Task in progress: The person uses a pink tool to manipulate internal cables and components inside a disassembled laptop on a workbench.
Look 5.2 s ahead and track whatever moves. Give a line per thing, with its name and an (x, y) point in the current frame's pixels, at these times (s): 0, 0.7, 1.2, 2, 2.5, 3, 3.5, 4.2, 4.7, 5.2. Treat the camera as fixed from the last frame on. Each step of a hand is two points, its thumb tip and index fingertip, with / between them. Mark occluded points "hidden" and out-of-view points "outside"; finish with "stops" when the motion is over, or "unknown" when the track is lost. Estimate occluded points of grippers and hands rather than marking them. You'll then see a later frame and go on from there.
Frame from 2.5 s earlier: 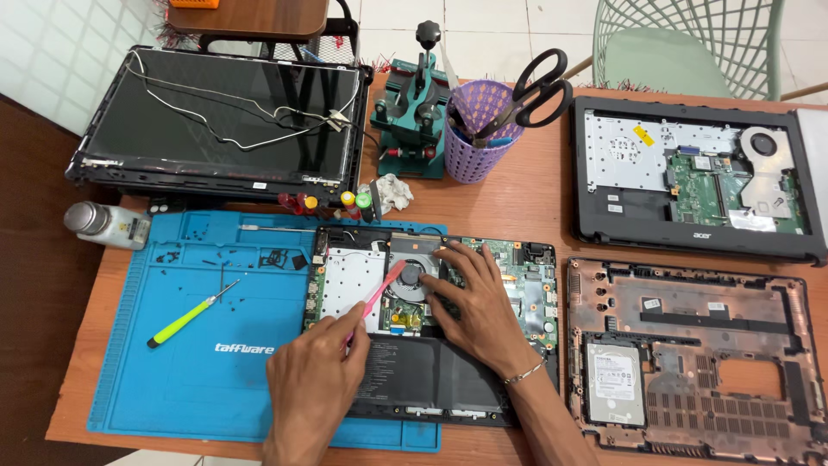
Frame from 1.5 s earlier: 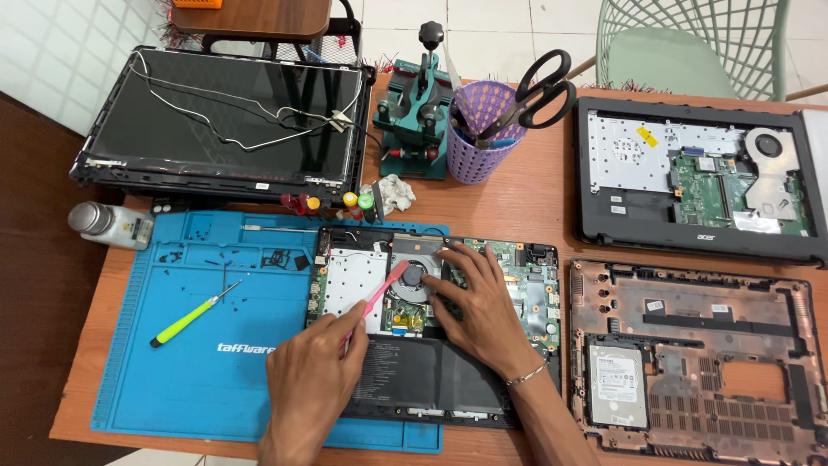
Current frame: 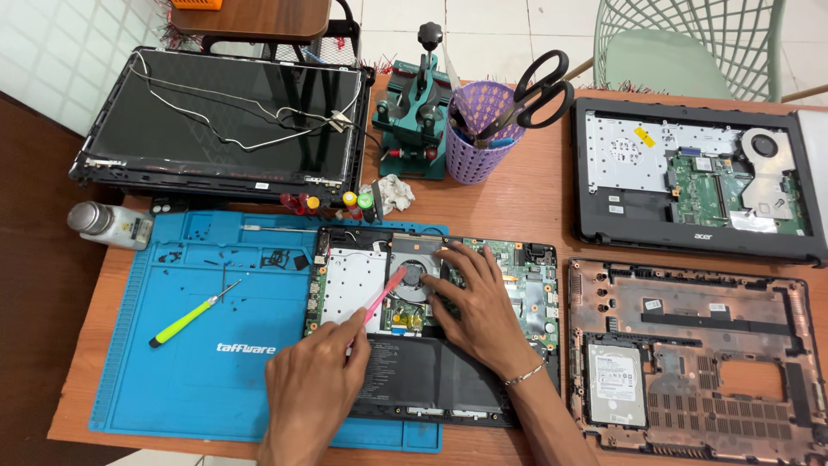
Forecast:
pink toothbrush: (378, 303) (380, 290) (380, 292) (386, 287) (392, 289) (384, 285) (381, 308) (385, 286) stops
left hand: (362, 331)/(363, 308) (363, 322)/(363, 301) (362, 324)/(362, 301) (369, 318)/(370, 291) (378, 314)/(380, 295) (364, 316)/(367, 291) (357, 337)/(361, 313) (368, 321)/(369, 298) (377, 324)/(378, 301) (370, 320)/(375, 298)

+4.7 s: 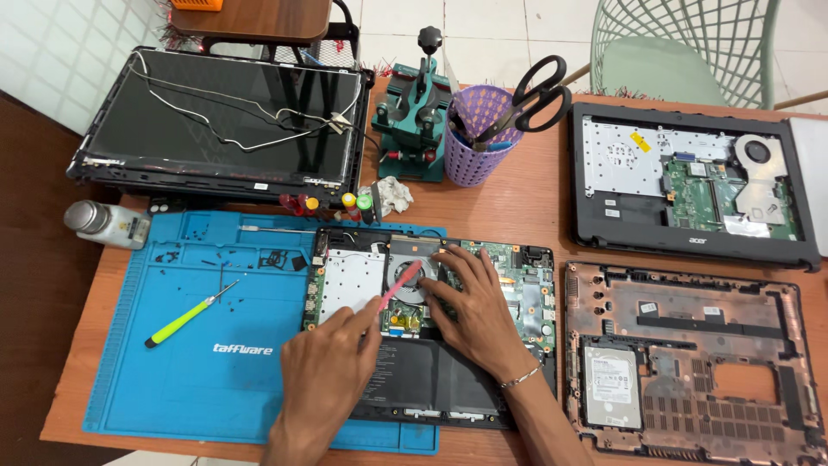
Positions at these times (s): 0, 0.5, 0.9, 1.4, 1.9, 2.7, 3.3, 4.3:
pink toothbrush: (391, 293) (388, 289) (375, 301) (385, 289) (379, 288) (376, 288) (378, 310) (378, 300)
left hand: (375, 325)/(376, 302) (368, 320)/(373, 298) (354, 332)/(358, 306) (365, 320)/(372, 295) (353, 319)/(359, 296) (347, 315)/(353, 295) (351, 343)/(360, 315) (348, 335)/(358, 309)

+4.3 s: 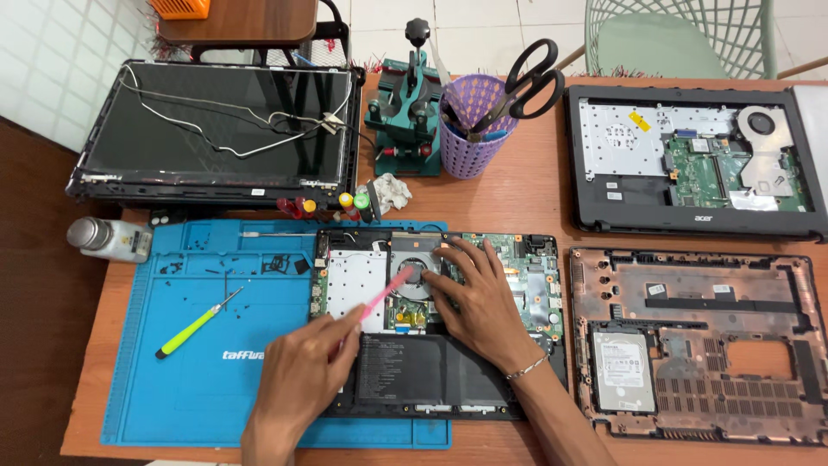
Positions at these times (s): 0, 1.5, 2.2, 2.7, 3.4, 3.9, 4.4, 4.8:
pink toothbrush: (382, 296) (389, 280) (377, 267) (379, 269) (379, 265) (379, 263) (367, 267) (370, 272)
left hand: (354, 333)/(362, 307) (360, 313)/(368, 291) (332, 284)/(349, 270) (342, 280)/(346, 269) (358, 270)/(346, 271) (358, 267)/(343, 272) (343, 277)/(331, 279) (348, 286)/(331, 295)

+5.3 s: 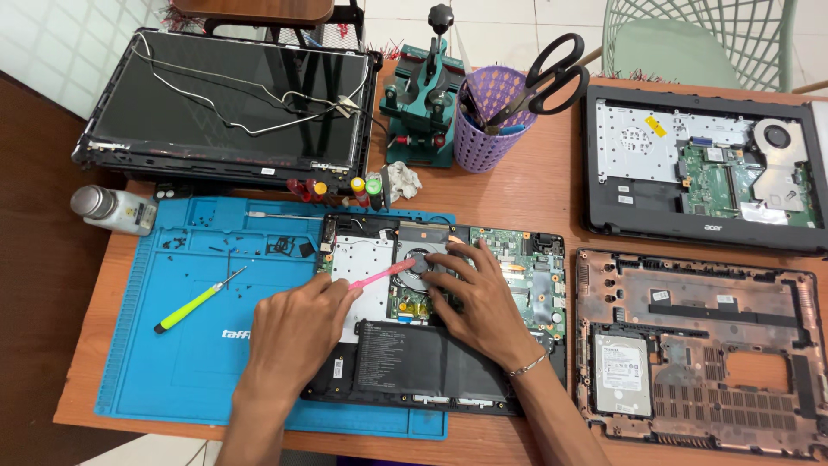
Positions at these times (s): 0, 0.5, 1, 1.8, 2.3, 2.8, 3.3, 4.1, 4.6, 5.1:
pink toothbrush: (378, 277) (379, 289) (383, 294) (380, 280) (391, 290) (383, 286) (384, 286) (371, 261) (368, 250) (380, 234)
left hand: (356, 293)/(338, 301) (353, 311)/(342, 317) (357, 317)/(351, 317) (351, 306)/(342, 310) (362, 312)/(355, 309) (353, 301)/(343, 304) (355, 299)/(345, 302) (348, 287)/(348, 280) (346, 283)/(342, 273) (356, 258)/(355, 250)
right hand: (433, 295)/(426, 280) (436, 294)/(426, 278) (437, 295)/(422, 279) (450, 296)/(438, 291) (471, 286)/(431, 257) (470, 289)/(437, 245) (468, 287)/(433, 244) (433, 287)/(424, 259) (437, 279)/(433, 247) (438, 280)/(435, 244)

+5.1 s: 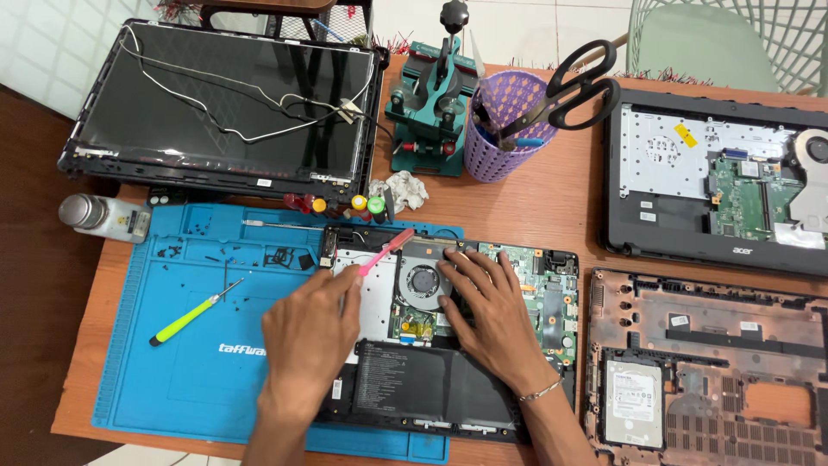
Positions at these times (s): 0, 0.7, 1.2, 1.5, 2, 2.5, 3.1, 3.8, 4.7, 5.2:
pink toothbrush: (382, 254) (394, 246) (388, 243) (382, 247) (384, 251) (388, 254) (395, 250) (416, 258) (426, 261) (417, 270)
left hand: (356, 281)/(355, 270) (371, 263)/(364, 265) (368, 264)/(363, 254) (364, 268)/(357, 268) (363, 279)/(357, 271) (372, 279)/(363, 278) (377, 278)/(367, 274) (395, 283)/(389, 275) (400, 293)/(398, 273) (399, 307)/(394, 284)
right hand: (443, 301)/(441, 264) (444, 303)/(441, 263) (445, 303)/(441, 264) (446, 303)/(442, 263) (446, 304)/(443, 264) (446, 303)/(443, 263) (447, 304)/(444, 265) (453, 302)/(451, 273) stops

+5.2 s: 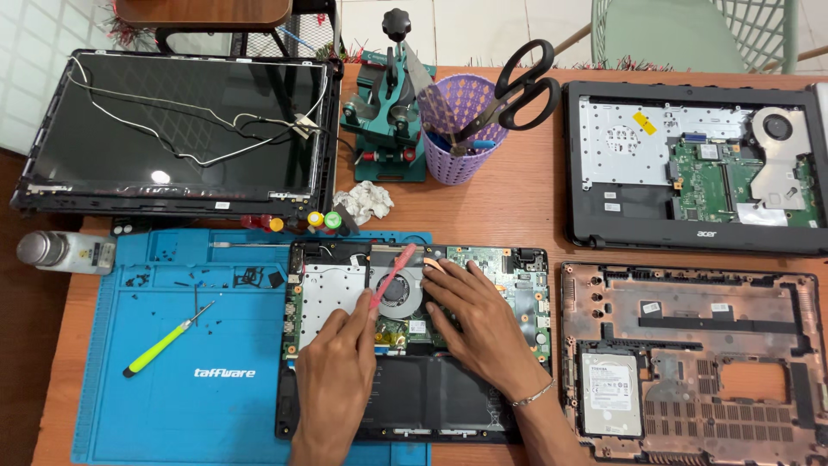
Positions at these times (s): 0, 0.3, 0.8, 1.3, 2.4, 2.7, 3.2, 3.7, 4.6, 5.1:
pink toothbrush: (388, 280) (389, 285) (370, 284) (395, 269) (403, 261) (400, 261) (408, 260) (414, 262) (414, 270) (406, 267)
left hand: (371, 319)/(366, 296) (371, 328)/(368, 302) (355, 329)/(350, 303) (377, 291)/(373, 288) (377, 286)/(374, 287) (375, 284)/(371, 286) (387, 280)/(381, 284) (392, 284)/(391, 273) (391, 283)/(385, 284) (383, 286)/(375, 288)
right hand: (431, 311)/(424, 284) (432, 309)/(424, 283) (433, 308)/(426, 283) (436, 307)/(432, 283) (442, 304)/(437, 285) (441, 303)/(438, 284) (441, 304)/(438, 283) (444, 304)/(440, 285) (447, 305)/(445, 289) (448, 305)/(446, 289)

